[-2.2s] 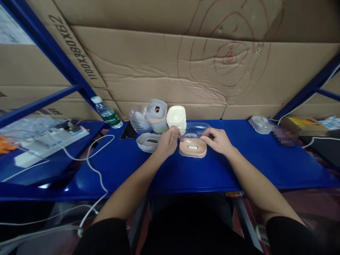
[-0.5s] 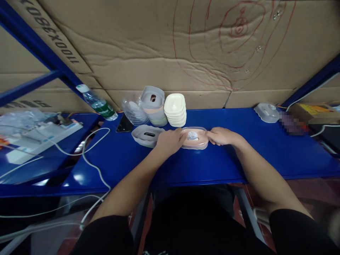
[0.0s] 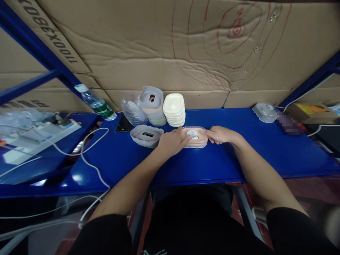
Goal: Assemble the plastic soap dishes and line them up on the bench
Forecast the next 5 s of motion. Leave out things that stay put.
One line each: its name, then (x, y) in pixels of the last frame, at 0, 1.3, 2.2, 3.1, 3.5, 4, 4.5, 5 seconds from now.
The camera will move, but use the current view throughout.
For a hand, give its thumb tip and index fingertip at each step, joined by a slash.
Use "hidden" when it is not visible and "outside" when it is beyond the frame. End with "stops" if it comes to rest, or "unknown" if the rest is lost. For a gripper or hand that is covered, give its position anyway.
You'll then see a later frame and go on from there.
pink soap dish: (194, 140) (196, 139) (232, 115) (250, 110) (253, 116) stops
clear plastic lid: (193, 134) (195, 134) (233, 112) (251, 108) (254, 110) stops
left hand: (190, 137)/(182, 130) (194, 146)/(186, 126) (196, 147)/(198, 136) (194, 145)/(194, 135) (186, 135)/(183, 127) (178, 129)/(176, 118) (181, 128)/(178, 121) (184, 130)/(178, 121)
right hand: (201, 130)/(213, 142) (203, 129)/(212, 135) (228, 119)/(231, 110) (240, 113)/(243, 111) (233, 111)/(235, 108) (218, 118)/(218, 113) (215, 121)/(215, 116) (214, 122)/(214, 117)

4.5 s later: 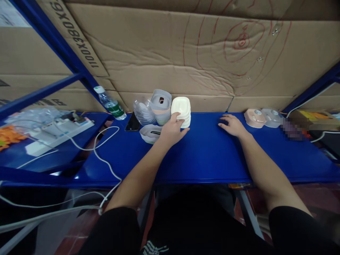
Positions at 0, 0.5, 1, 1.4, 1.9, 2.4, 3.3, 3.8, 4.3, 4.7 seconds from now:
cream soap dish base: (181, 106) (180, 105) (198, 108) (204, 129) (200, 140) (199, 140) (200, 141) (200, 146) stops
lavender slotted soap tray: (152, 133) (152, 133) (152, 133) (152, 133) (152, 133) (152, 133) (185, 127) (203, 125) (200, 136) (200, 137)
left hand: (187, 129)/(184, 123) (189, 131)/(184, 122) (197, 140)/(193, 129) (199, 146)/(189, 140) (196, 145)/(190, 142) (184, 133)/(177, 131) (189, 136)/(181, 141) (190, 125)/(188, 131) (186, 131)/(181, 138) (187, 132)/(182, 137)
right hand: (219, 124)/(219, 119) (218, 125)/(217, 120) (223, 113)/(217, 108) (216, 123)/(217, 129) (204, 139)/(215, 142) (204, 138)/(215, 142) (203, 133)/(211, 138) (210, 123)/(212, 129) (205, 130)/(215, 140) (207, 131)/(214, 140)

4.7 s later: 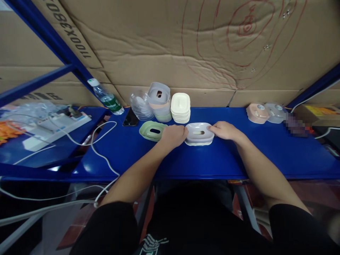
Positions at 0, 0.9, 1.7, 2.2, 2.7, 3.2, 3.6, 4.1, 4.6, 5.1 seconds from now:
left hand: (186, 128)/(181, 133) (186, 129)/(182, 134) (186, 130)/(182, 135) (189, 130)/(182, 134) (147, 106)/(135, 91) (146, 107)/(142, 102) (148, 106)/(139, 98) (148, 108)/(141, 98) (150, 109)/(143, 98) (150, 109)/(138, 91)

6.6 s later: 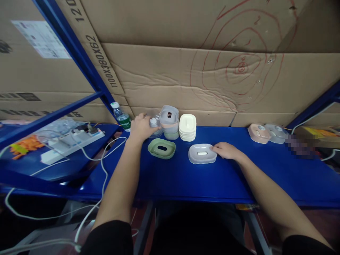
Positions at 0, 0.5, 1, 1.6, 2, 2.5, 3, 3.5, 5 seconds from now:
clear plastic lid: (152, 121) (153, 120) (148, 114) (147, 107) (201, 141) (203, 143) (202, 149) stops
left hand: (159, 128)/(152, 119) (160, 130)/(151, 112) (160, 127)/(143, 105) (154, 119)/(139, 107) (181, 137)/(190, 147) (194, 143)/(190, 137) (196, 146)/(195, 143) (196, 148)/(195, 148) (198, 150)/(193, 143)
right hand: (209, 148)/(217, 156) (210, 148)/(216, 156) (210, 148)/(217, 156) (209, 148)/(217, 156) (210, 146)/(211, 140) (211, 144)/(219, 148) (211, 147)/(219, 155) stops

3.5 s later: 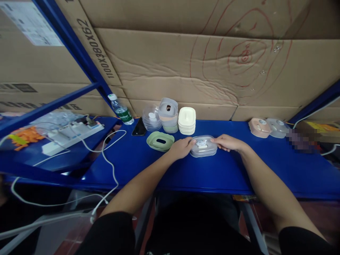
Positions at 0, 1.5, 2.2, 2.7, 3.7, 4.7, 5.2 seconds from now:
lavender slotted soap tray: (203, 149) (203, 148) (202, 149) (202, 148) (203, 149) (238, 131) (242, 129)
clear plastic lid: (203, 143) (202, 143) (202, 144) (202, 143) (202, 144) (239, 126) (243, 125)
left hand: (195, 140)/(194, 141) (196, 143)/(192, 136) (188, 138)/(189, 135) (156, 124)/(153, 120) (157, 122)/(150, 113) stops
right hand: (209, 139)/(219, 147) (209, 138)/(219, 148) (209, 138)/(219, 148) (209, 138)/(218, 147) (209, 137)/(218, 147) (236, 131)/(242, 125) (242, 130)/(242, 123)

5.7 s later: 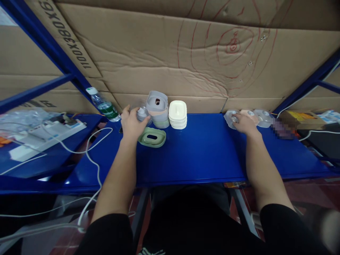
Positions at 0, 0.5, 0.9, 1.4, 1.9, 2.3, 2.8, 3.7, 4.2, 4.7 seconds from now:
cream soap dish base: (177, 109) (177, 109) (177, 109) (177, 109) (183, 111) (194, 127) (194, 139) stops
left hand: (148, 118)/(140, 109) (147, 117)/(139, 108) (151, 115)/(149, 112) (184, 130)/(181, 114) (179, 126)/(178, 118) (189, 140)/(190, 132) (188, 153)/(188, 142) (175, 133)/(175, 131) (167, 135)/(163, 136) (169, 138)/(171, 134)

